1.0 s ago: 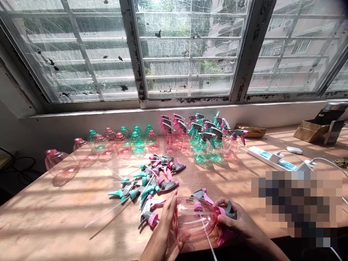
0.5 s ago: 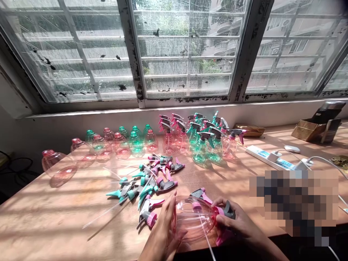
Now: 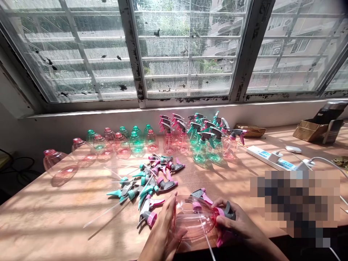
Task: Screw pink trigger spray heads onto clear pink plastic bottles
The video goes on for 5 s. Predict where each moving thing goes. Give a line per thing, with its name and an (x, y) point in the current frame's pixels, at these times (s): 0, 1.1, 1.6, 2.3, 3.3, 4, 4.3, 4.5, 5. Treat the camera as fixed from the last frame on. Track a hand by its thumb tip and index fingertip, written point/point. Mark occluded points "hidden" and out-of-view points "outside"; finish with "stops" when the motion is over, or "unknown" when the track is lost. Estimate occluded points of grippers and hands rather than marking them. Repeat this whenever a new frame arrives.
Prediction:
left hand: (182, 231)/(173, 197) (185, 237)/(171, 196) (186, 240)/(171, 196) (185, 240)/(172, 196) (185, 234)/(171, 194) (189, 244)/(172, 197) (183, 232)/(173, 198) (188, 242)/(172, 197) (190, 246)/(171, 198)

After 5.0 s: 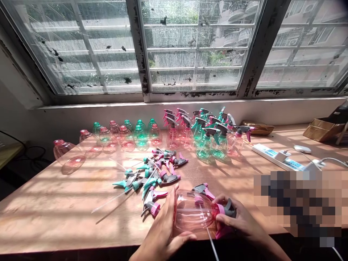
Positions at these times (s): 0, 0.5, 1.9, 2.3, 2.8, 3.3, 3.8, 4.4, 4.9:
left hand: (191, 235)/(174, 190) (191, 234)/(172, 189) (187, 226)/(175, 189) (191, 233)/(174, 188) (192, 234)/(175, 188) (193, 239)/(173, 189) (189, 231)/(176, 189) (189, 231)/(176, 191) (186, 226)/(178, 191)

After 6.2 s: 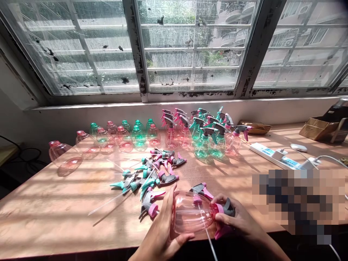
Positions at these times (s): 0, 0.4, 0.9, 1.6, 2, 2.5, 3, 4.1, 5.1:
left hand: (190, 235)/(174, 189) (183, 228)/(173, 191) (180, 219)/(176, 191) (183, 224)/(171, 190) (187, 225)/(173, 187) (187, 224)/(173, 186) (189, 233)/(172, 189) (187, 231)/(174, 188) (189, 230)/(173, 188)

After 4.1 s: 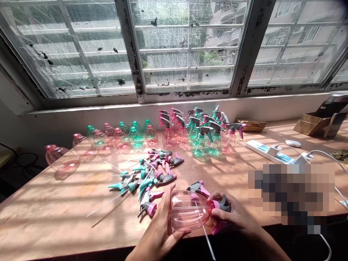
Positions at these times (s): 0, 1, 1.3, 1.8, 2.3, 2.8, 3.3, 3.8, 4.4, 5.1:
left hand: (185, 228)/(170, 188) (187, 228)/(170, 187) (188, 233)/(170, 189) (184, 229)/(170, 190) (183, 226)/(173, 190) (183, 226)/(171, 189) (180, 222)/(171, 190) (185, 231)/(172, 190) unknown

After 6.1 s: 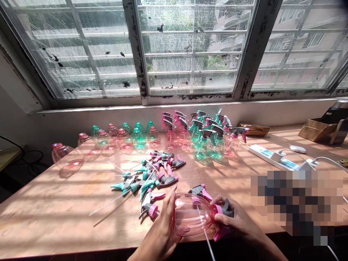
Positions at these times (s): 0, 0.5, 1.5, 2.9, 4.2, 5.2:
left hand: (185, 229)/(174, 190) (187, 231)/(174, 190) (189, 238)/(171, 191) (182, 231)/(171, 194) (190, 242)/(173, 191) (185, 228)/(174, 191)

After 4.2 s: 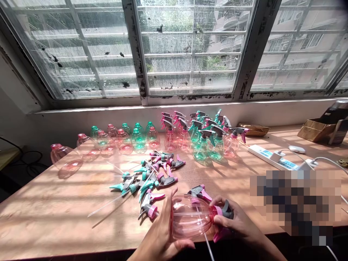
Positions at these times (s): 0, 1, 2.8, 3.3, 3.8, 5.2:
left hand: (189, 243)/(172, 192) (184, 229)/(173, 192) (190, 241)/(168, 190) (181, 225)/(169, 190) unknown

